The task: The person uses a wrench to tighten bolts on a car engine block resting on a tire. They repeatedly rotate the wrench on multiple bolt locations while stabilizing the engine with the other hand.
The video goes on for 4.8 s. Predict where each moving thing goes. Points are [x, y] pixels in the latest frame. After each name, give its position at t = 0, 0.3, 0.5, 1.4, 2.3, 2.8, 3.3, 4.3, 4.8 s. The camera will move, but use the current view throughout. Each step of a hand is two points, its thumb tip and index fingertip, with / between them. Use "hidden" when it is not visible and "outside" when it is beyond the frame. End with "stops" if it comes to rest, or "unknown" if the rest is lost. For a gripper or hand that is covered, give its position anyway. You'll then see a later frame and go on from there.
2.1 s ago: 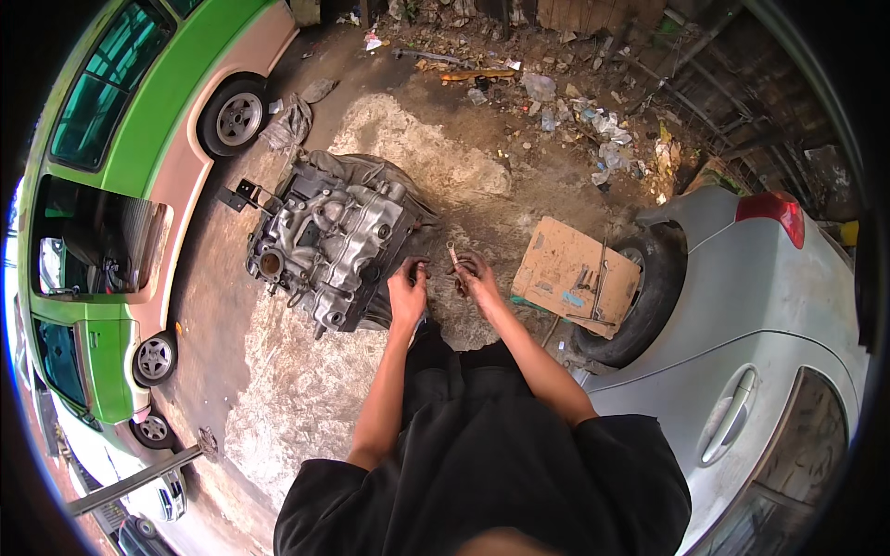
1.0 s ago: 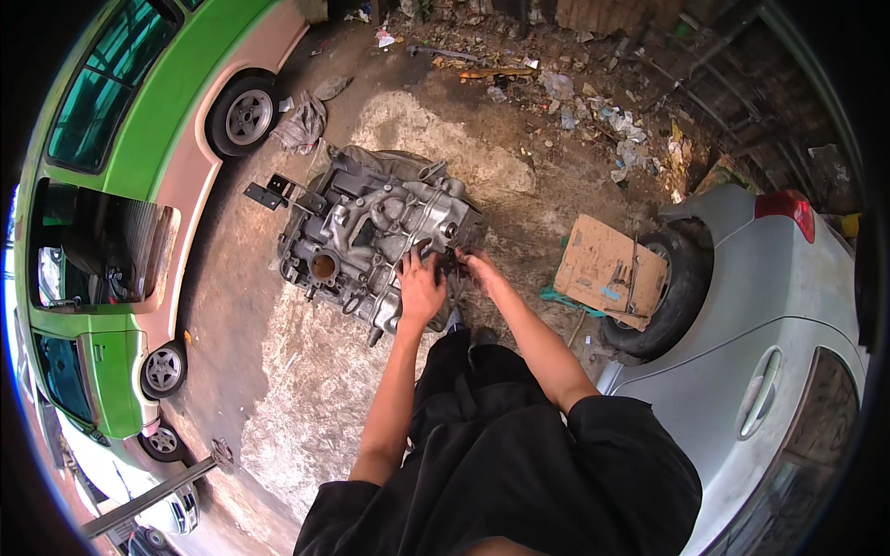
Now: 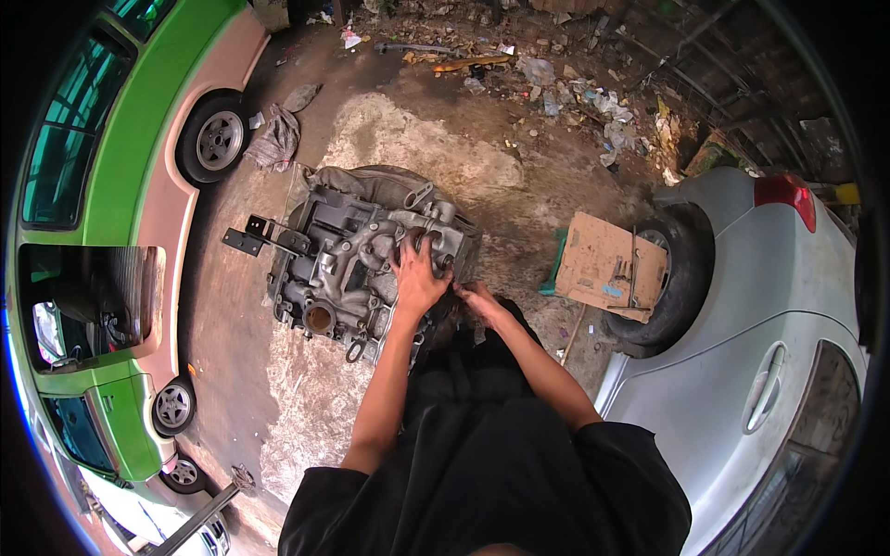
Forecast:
metal wrench: hidden hidden hidden [464, 257] [465, 255] [463, 257] [463, 247] [461, 238] [461, 237]
left hand: [452, 270]/[427, 233] [450, 273]/[427, 238] [449, 273]/[429, 240] [445, 270]/[431, 241] [443, 271]/[427, 242] [444, 272]/[426, 240] [408, 269]/[404, 245] [401, 271]/[407, 250] [395, 264]/[399, 245]
right hand: [450, 280]/[448, 290] [452, 282]/[448, 302] [450, 283]/[454, 300] [461, 261]/[477, 248] [472, 242]/[473, 243] [474, 240]/[473, 243] [472, 230]/[476, 225] [461, 219]/[473, 215] [458, 228]/[475, 226]

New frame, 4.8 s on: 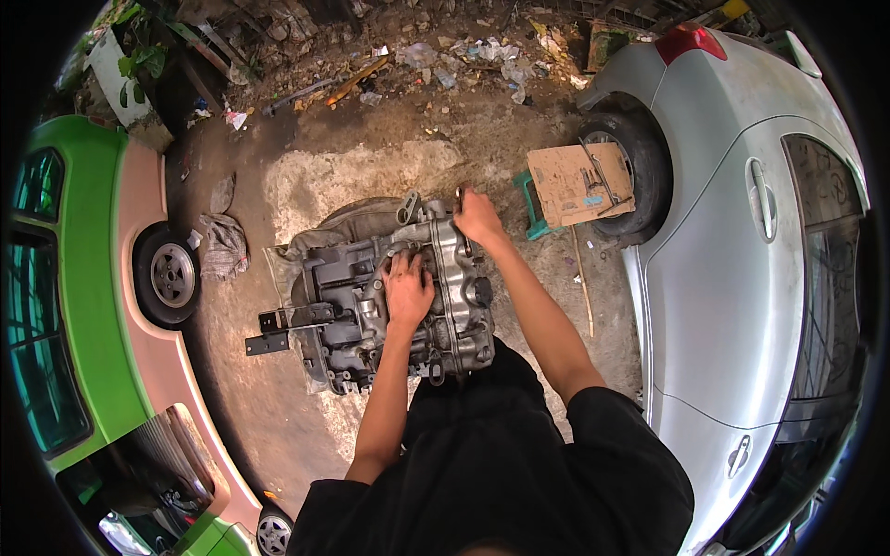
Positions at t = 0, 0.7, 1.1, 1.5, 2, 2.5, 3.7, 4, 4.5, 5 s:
metal wrench: [463, 218] [465, 215] [467, 210] [463, 207] [461, 243] [472, 279] [463, 211] [462, 213] [473, 280] [482, 224]
right hand: [457, 212]/[469, 203] [459, 196]/[461, 195] [465, 182]/[466, 192] [446, 188]/[463, 196] [444, 245]/[455, 253] [459, 302]/[468, 298] [451, 198]/[457, 197] [448, 200]/[450, 200] [467, 299]/[474, 297] [490, 189]/[485, 196]

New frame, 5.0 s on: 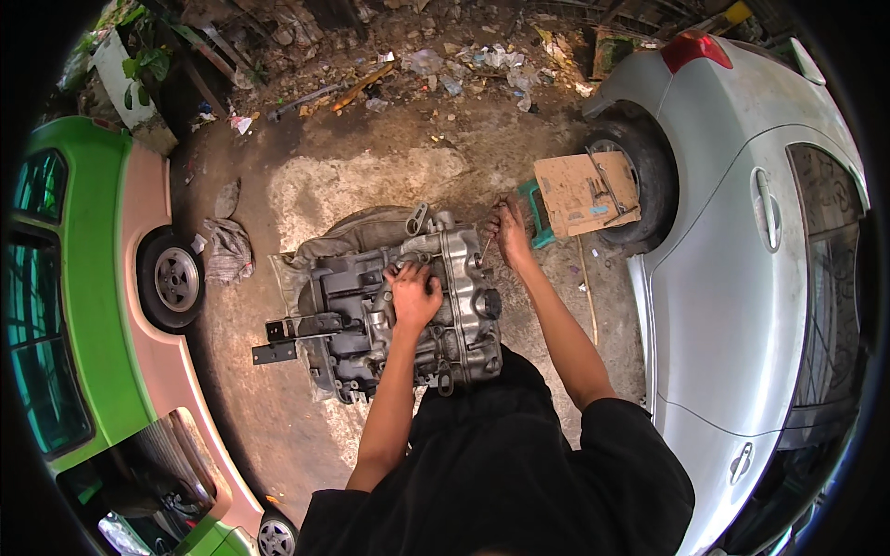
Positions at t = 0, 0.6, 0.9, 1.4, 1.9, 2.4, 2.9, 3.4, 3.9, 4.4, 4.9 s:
metal wrench: [491, 236] [477, 230] [479, 227] [476, 224] [468, 275] [500, 270] [483, 232] [479, 231] [481, 233] [480, 235] [472, 227]
right hand: [499, 201]/[494, 207] [463, 198]/[462, 207] [462, 207]/[468, 207] [457, 205]/[461, 206] [457, 279]/[462, 276] [498, 276]/[502, 269] [477, 198]/[476, 200] [471, 196]/[470, 196] [471, 200]/[471, 199] [478, 205]/[478, 201] [454, 212]/[456, 211]

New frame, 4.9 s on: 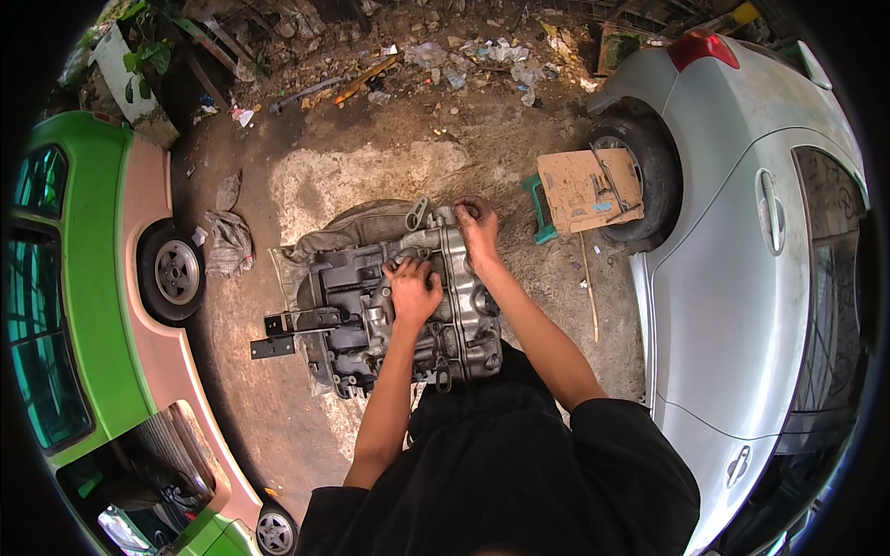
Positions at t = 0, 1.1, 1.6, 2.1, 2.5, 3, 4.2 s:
metal wrench: [473, 222] [487, 232] [480, 228] [476, 229] [478, 284] [501, 260] [477, 224]
right hand: [455, 207]/[457, 206] [487, 196]/[486, 198] [470, 197]/[465, 197] [469, 191]/[467, 196] [461, 298]/[469, 293] [503, 253]/[500, 253] [468, 198]/[470, 199]

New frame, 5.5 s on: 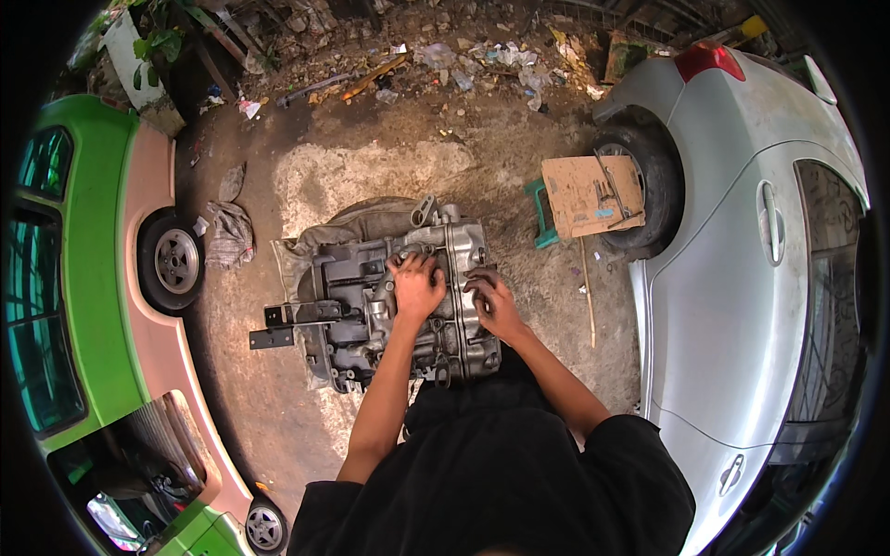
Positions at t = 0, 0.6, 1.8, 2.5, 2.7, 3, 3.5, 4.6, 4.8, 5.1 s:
metal wrench: [480, 279] [497, 275] [485, 227] [480, 230] [484, 257] [491, 273] [502, 237] [487, 227] [483, 229] [493, 278]
right hand: [477, 301]/[469, 287] [501, 281]/[497, 268] [476, 220]/[482, 222] [475, 237]/[482, 226] [488, 273]/[480, 255] [497, 286]/[486, 273] [496, 238]/[497, 231] [480, 230]/[490, 229] [480, 237]/[487, 227] [498, 288]/[484, 270]

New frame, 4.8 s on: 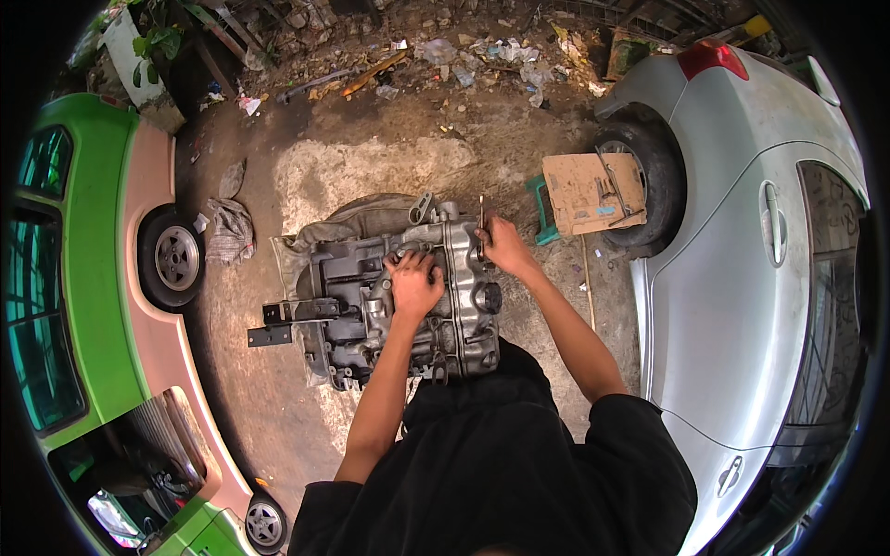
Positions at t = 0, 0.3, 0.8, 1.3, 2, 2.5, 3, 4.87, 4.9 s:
metal wrench: [483, 227] [492, 276] [509, 234] [485, 222] [492, 280] [508, 258] [502, 226] [500, 281] [501, 280]
right hand: [479, 235]/[486, 225] [497, 286]/[483, 267] [504, 235]/[506, 231] [479, 226]/[487, 223] [492, 289]/[486, 273] [513, 260]/[513, 253] [498, 219]/[499, 216] [501, 291]/[497, 275] [503, 289]/[500, 274]

